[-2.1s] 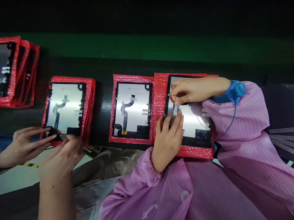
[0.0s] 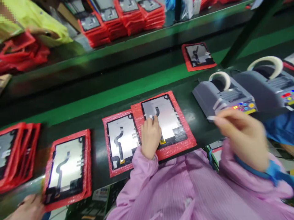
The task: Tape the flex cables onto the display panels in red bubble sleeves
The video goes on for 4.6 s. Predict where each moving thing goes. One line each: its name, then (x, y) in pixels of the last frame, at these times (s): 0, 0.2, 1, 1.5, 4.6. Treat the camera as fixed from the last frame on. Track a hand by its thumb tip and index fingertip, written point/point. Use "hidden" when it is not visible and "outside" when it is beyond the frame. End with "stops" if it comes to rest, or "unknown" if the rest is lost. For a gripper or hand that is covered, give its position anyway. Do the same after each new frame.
display panel in red bubble sleeve: (163, 120) (163, 120) (163, 120) (164, 121) (122, 134)
white tape strip: (212, 118) (159, 110) (158, 111) (119, 125) (119, 125)
left hand: (157, 124)/(156, 116) (156, 123)/(157, 112) (156, 122)/(155, 111) (143, 125)/(141, 121) unknown
right hand: (212, 118)/(213, 121) (160, 108)/(161, 111) (158, 110)/(160, 111) (176, 111)/(177, 113) (240, 138)/(236, 142)

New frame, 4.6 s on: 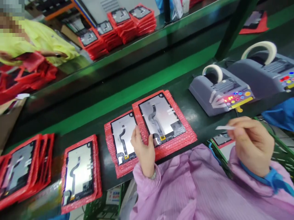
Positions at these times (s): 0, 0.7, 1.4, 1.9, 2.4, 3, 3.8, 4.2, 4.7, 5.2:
white tape strip: (225, 128) (145, 120) (146, 121) (145, 120) (146, 120) hidden hidden hidden hidden (141, 120)
white tape strip: hidden hidden hidden hidden hidden hidden (151, 102) (147, 107) (147, 106) (148, 109)
right hand: (233, 126)/(231, 130) (146, 117)/(151, 117) (149, 118)/(150, 116) (145, 119)/(149, 114) (149, 112)/(145, 107) (282, 100)/(251, 101) (162, 106)/(165, 108) (157, 107)/(157, 109) (156, 107)/(157, 109) (169, 101)/(173, 101)

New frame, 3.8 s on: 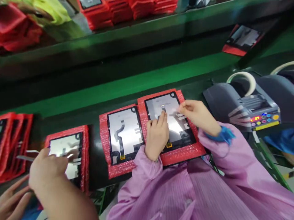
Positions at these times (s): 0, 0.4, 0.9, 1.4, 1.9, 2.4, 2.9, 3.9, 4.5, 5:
display panel in red bubble sleeve: (170, 122) (170, 122) (170, 122) (170, 122) (161, 127) (124, 135) stops
display panel in red bubble sleeve: (243, 38) (243, 38) (243, 38) (243, 38) (243, 38) (243, 38) (243, 38) (206, 54) (172, 115) (169, 118)
white tape strip: (175, 110) (164, 111) (165, 109) (121, 122) stops
left hand: (166, 124)/(167, 113) (168, 124)/(167, 114) (168, 124)/(166, 114) (154, 124)/(154, 117) (146, 130)/(140, 123) (111, 142)/(105, 135) (139, 95)/(135, 93) (210, 37)/(206, 42) (164, 126)/(155, 118) (159, 140)/(151, 126)
right hand: (178, 111)/(180, 114) (167, 108)/(166, 111) (165, 108)/(166, 110) (183, 104)/(186, 105) (178, 132)/(177, 125) (196, 126)/(192, 120) (201, 126)/(197, 122) (203, 124)/(200, 122) (202, 125)/(195, 116) (189, 133)/(188, 118)

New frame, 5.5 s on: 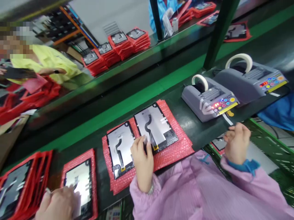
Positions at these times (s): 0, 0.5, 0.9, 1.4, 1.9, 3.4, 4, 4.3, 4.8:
white tape strip: (228, 120) (173, 142) (148, 128) (149, 126) (143, 130) (135, 130) stops
white tape strip: hidden hidden hidden hidden hidden hidden hidden (270, 97) (155, 116)
left hand: (148, 144)/(147, 134) (154, 140)/(151, 130) (152, 139)/(149, 131) (148, 138)/(149, 131) (150, 140)/(149, 131) (150, 140)/(148, 140) (152, 140)/(154, 133) (154, 134)/(155, 124) (154, 130)/(154, 123)
right hand: (198, 141)/(193, 129) (175, 135)/(176, 139) (142, 124)/(146, 122) (141, 117)/(147, 117) (140, 131)/(144, 126) (141, 122)/(141, 118) (247, 119)/(248, 120) (274, 91)/(266, 100) (167, 117)/(169, 121)

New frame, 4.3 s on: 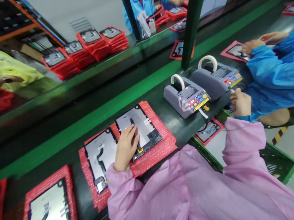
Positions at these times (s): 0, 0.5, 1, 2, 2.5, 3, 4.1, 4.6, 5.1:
display panel in red bubble sleeve: (139, 132) (139, 132) (139, 132) (137, 129) (124, 129) (129, 138) (104, 153) (100, 155) (100, 155)
display panel in red bubble sleeve: (181, 50) (181, 50) (181, 50) (181, 50) (181, 50) (181, 50) hidden hidden (147, 69)
white tape strip: (232, 91) (131, 119) (124, 121) (126, 124) stops
left hand: (138, 136)/(138, 126) (138, 133)/(137, 125) (136, 132)/(136, 125) (121, 137)/(122, 135) (109, 147)/(107, 144) (115, 143)/(113, 137) (92, 160)/(90, 152) (89, 162)/(87, 153) unknown
right hand: (234, 86)/(231, 94) (146, 118)/(149, 122) (132, 119)/(134, 122) (149, 120)/(150, 121) (144, 124)/(146, 122) (147, 126)/(151, 125) unknown

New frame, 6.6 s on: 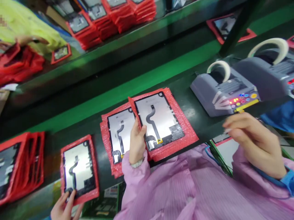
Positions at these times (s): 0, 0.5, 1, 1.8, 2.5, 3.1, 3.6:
white tape strip: (227, 130) (147, 123) stops
white tape strip: hidden hidden hidden hidden outside (152, 108) (153, 109)
left hand: (89, 191)/(80, 187) (84, 197)/(82, 185) (126, 172)/(119, 160) (152, 127)/(148, 118) (154, 126)/(150, 116) (155, 121)/(152, 112) (155, 121)/(152, 112)
right hand: (228, 131)/(225, 135) (144, 117)/(146, 116) (147, 118)/(146, 117) (183, 149)/(184, 149) (284, 95)/(275, 106) (153, 105)/(156, 109) (154, 106)/(155, 109)

